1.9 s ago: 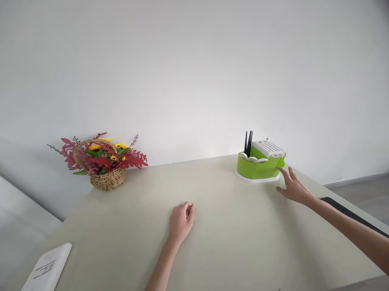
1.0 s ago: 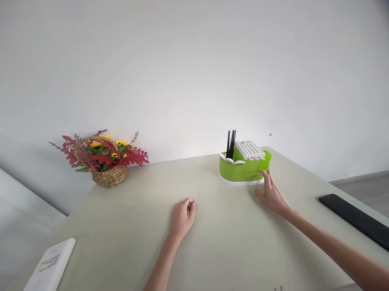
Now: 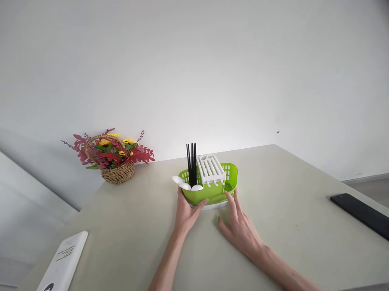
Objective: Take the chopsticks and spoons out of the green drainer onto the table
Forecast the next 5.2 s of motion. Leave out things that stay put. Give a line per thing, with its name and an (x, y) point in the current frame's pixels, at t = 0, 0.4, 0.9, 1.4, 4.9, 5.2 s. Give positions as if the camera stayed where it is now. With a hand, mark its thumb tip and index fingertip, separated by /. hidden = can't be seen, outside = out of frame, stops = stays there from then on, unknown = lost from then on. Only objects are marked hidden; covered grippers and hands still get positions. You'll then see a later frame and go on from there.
green drainer basket: (208, 184) (209, 183) (215, 185) (218, 189) stops
bunch of black chopsticks: (192, 168) (192, 168) (196, 169) (194, 168) (129, 239) (128, 241)
bunch of white spoons: (187, 186) (187, 186) (191, 187) (192, 191) stops
left hand: (205, 200)/(185, 182) (205, 201)/(188, 185) (204, 201)/(193, 187) (171, 197)/(177, 187) (139, 203)/(138, 202) (139, 204)/(137, 203)
right hand: (223, 216)/(225, 192) (226, 217)/(226, 195) (233, 219)/(232, 196) (242, 215)/(247, 193) unknown

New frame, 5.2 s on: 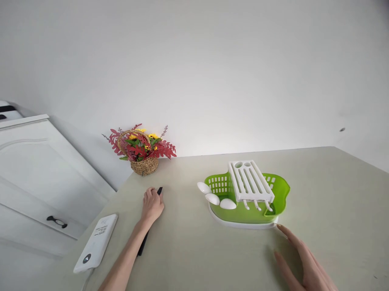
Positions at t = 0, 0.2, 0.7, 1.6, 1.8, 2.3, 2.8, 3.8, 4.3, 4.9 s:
bunch of black chopsticks: (148, 230) (148, 230) (149, 230) (147, 231) (143, 243) stops
bunch of white spoons: (214, 198) (214, 198) (214, 198) (214, 198) (214, 198) (214, 198) (217, 200) (222, 196) (208, 174) (176, 187)
left hand: (160, 195)/(159, 194) (159, 196)/(159, 194) (161, 197)/(161, 192) (165, 195)/(161, 188) (174, 185)/(175, 178) (206, 189)/(220, 183) (236, 209)/(227, 199) (229, 201)/(225, 194) (203, 164)/(203, 166) (174, 169)/(171, 181)

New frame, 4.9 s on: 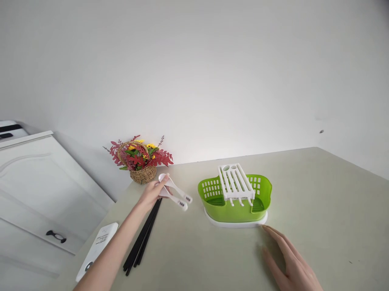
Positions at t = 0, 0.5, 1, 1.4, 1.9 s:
bunch of white spoons: (173, 192) (165, 225) (164, 230) (165, 233) (165, 236)
left hand: (170, 176)/(168, 187) (175, 205)/(165, 214) (175, 207)/(163, 214) (175, 204)/(169, 209) (175, 205)/(169, 206)

